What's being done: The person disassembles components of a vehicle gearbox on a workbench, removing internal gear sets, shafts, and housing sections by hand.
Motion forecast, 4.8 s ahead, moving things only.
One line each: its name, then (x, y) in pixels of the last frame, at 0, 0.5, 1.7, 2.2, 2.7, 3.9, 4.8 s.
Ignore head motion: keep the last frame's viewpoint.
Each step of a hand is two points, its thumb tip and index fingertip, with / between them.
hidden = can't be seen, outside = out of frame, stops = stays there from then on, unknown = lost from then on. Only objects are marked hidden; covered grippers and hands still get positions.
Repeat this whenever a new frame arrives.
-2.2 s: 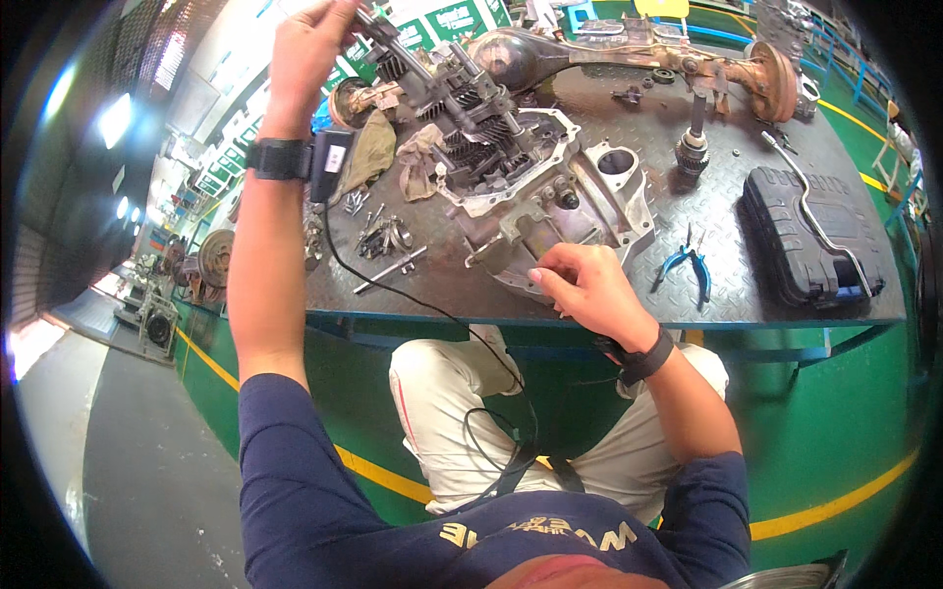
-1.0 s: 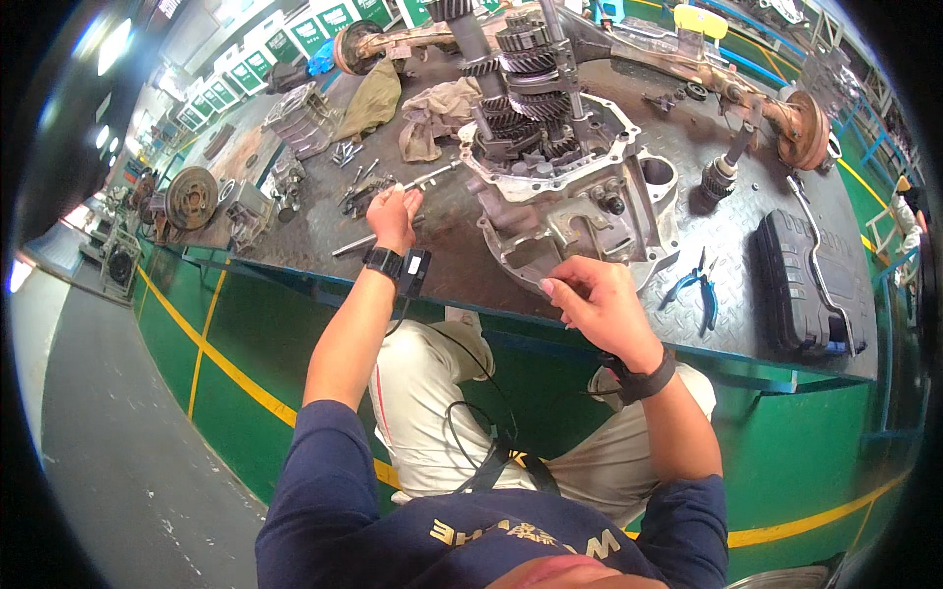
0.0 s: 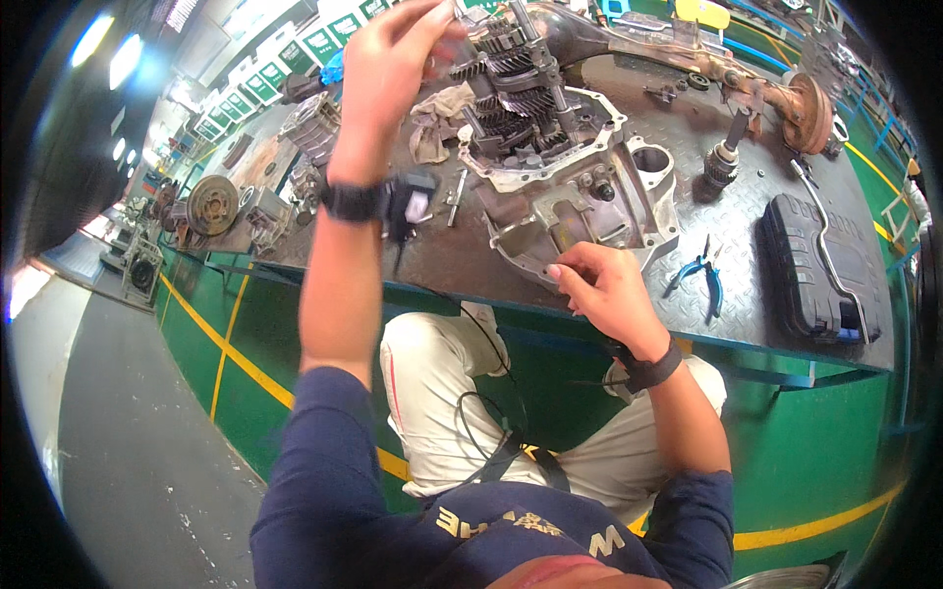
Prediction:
left hand: (447, 20)/(456, 21) (476, 112)/(458, 136) (454, 146)/(452, 137) (445, 183)/(446, 171) (448, 184)/(450, 171) (456, 174)/(459, 169) (465, 173)/(471, 169)
right hand: (553, 269)/(559, 271) (543, 274)/(551, 274) (562, 257)/(569, 262) (582, 265)/(583, 255) (604, 241)/(606, 234) (552, 69)/(590, 71) (570, 195)/(590, 176)

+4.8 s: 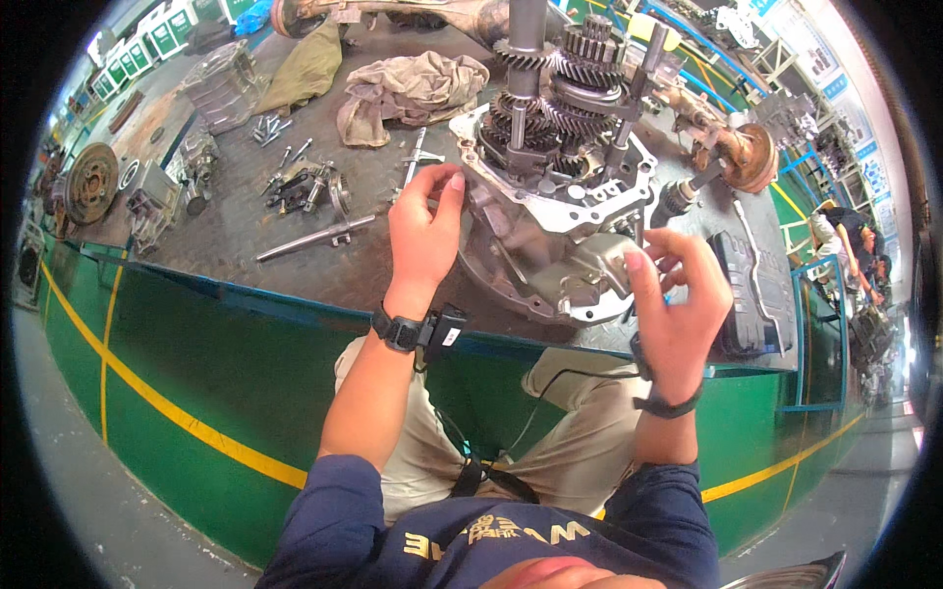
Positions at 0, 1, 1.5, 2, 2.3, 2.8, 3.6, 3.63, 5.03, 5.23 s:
open gearbox housing with gear shafts: (557, 191) (564, 185) (573, 198) (556, 232) (553, 229) (540, 218) (563, 215) (561, 216) stops
left hand: (456, 177)/(455, 170) (455, 150)/(463, 167) (464, 187)/(483, 211) (446, 210)/(460, 236) (442, 202)/(451, 238) (436, 43)/(439, 20) outside outside (451, 184)/(452, 189) (463, 195)/(460, 197)
right hand: (625, 250)/(649, 235) (677, 234)/(681, 212) (707, 237)/(693, 214) (697, 281)/(687, 252) (690, 273)/(683, 247) (675, 266)/(677, 239) (662, 252)/(661, 235) (662, 252)/(661, 235) (742, 293)/(740, 303) (627, 274)/(659, 265)

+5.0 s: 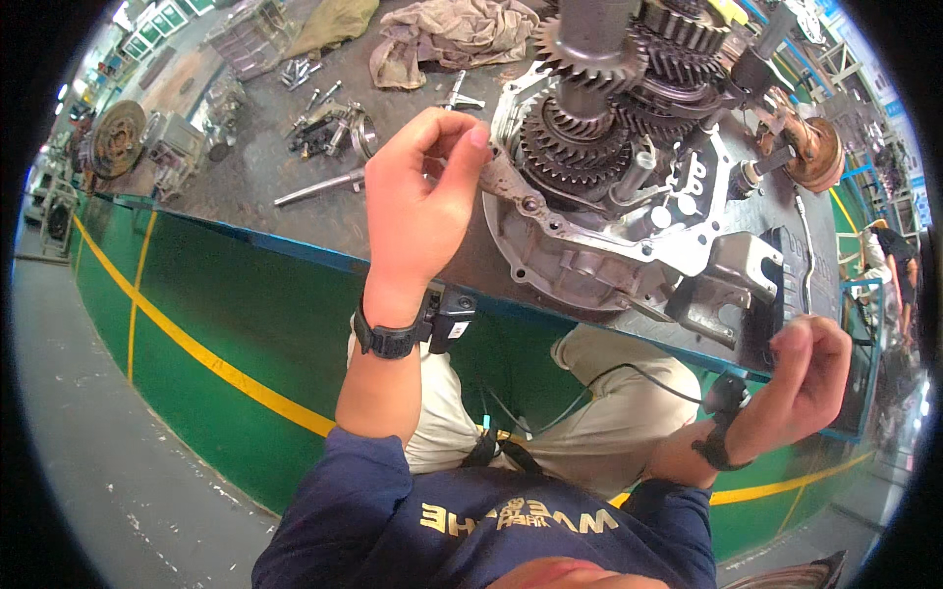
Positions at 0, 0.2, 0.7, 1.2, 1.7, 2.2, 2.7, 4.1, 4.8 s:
left hand: (471, 133)/(475, 138) (486, 146)/(483, 149) (506, 164)/(509, 155) (522, 166)/(512, 169) (473, 145)/(482, 144) (448, 128)/(461, 124) (464, 133)/(474, 118) (392, 116)/(403, 88) (389, 137)/(417, 94)
right hand: (805, 308)/(800, 320) (675, 262)/(716, 257) (614, 179)/(642, 174) (607, 182)/(643, 192) (599, 310)/(640, 270) (578, 461)/(587, 420) (562, 445)/(570, 433) (519, 459)/(512, 442) (535, 415)/(538, 407)

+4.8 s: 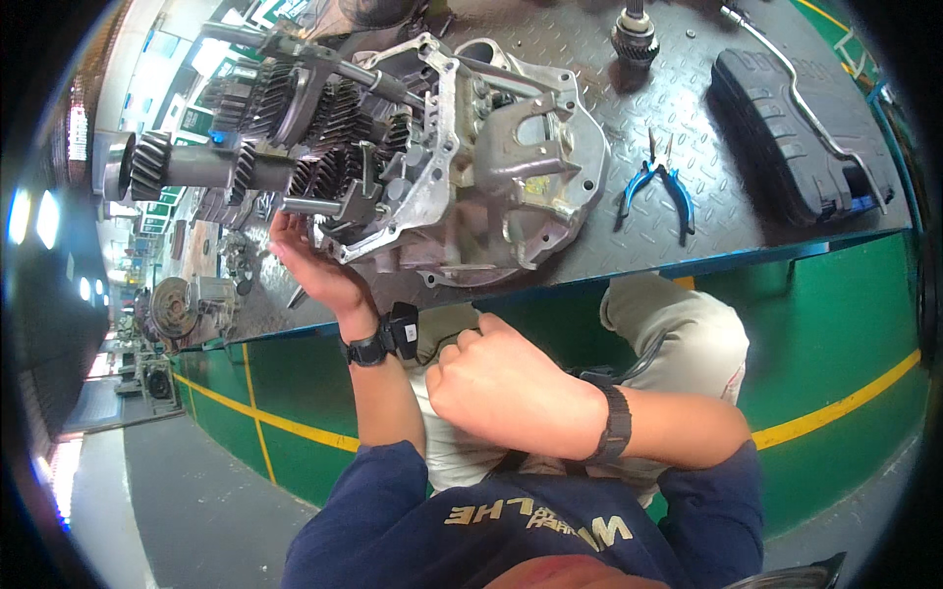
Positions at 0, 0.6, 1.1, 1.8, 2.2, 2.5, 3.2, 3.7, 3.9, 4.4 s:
left hand: (267, 247)/(282, 203) (294, 239)/(305, 197) (301, 245)/(310, 199) (301, 237)/(308, 195) (299, 240)/(309, 197) (286, 243)/(300, 201) (288, 234)/(303, 193) (282, 239)/(294, 198) (282, 239)/(296, 196) (291, 247)/(296, 206)
right hand: (468, 395)/(468, 387) (486, 371)/(482, 364) (468, 360)/(474, 344) (462, 392)/(461, 373) (462, 436)/(410, 353) unknown

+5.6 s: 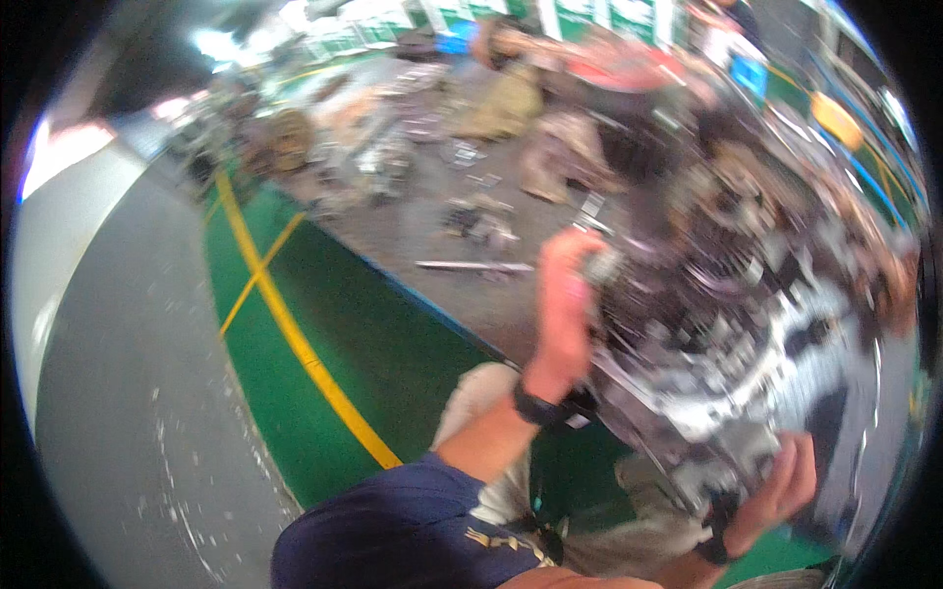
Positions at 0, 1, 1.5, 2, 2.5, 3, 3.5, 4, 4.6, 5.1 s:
left hand: (576, 283)/(589, 239) (578, 278)/(594, 247) (580, 279)/(595, 249) (576, 278)/(595, 251) (574, 275)/(595, 248) (582, 282)/(601, 256) (544, 267)/(569, 237) (539, 266)/(566, 239) (557, 273)/(576, 240) (531, 265)/(560, 231)
right hand: (789, 445)/(775, 445) (772, 405)/(772, 384) (762, 387)/(750, 415) (761, 389)/(748, 418) (757, 386)/(748, 411) (766, 387)/(751, 412) (765, 383)/(755, 393) (758, 371)/(750, 376) (765, 372)/(756, 391) (812, 434)/(803, 418)

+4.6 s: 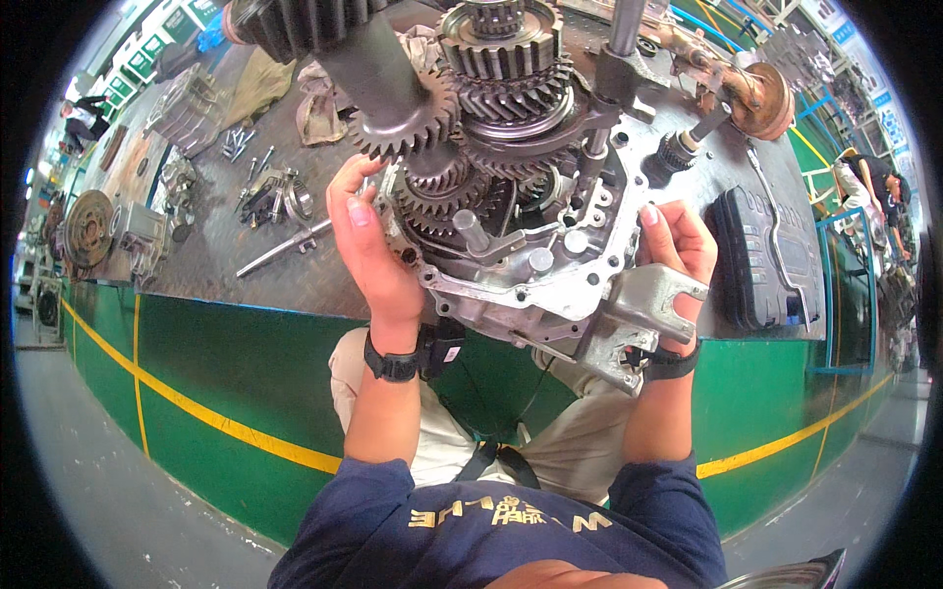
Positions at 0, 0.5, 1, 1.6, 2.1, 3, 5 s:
open gearbox housing with gear shafts: (513, 236) (513, 236) (513, 236) (513, 236) (513, 236) (490, 198) (513, 191)
left hand: (352, 205)/(365, 158) (317, 212)/(341, 158) (183, 271)/(211, 205) (187, 268)/(216, 203) (189, 249)/(230, 182) (325, 78)/(350, 73) (425, 348)/(424, 294)
right hand: (644, 208)/(643, 230) (728, 252)/(709, 239) (730, 342)/(745, 264) (750, 353)/(728, 272) (740, 365)/(723, 279) (485, 397)/(548, 333) (636, 232)/(641, 224)

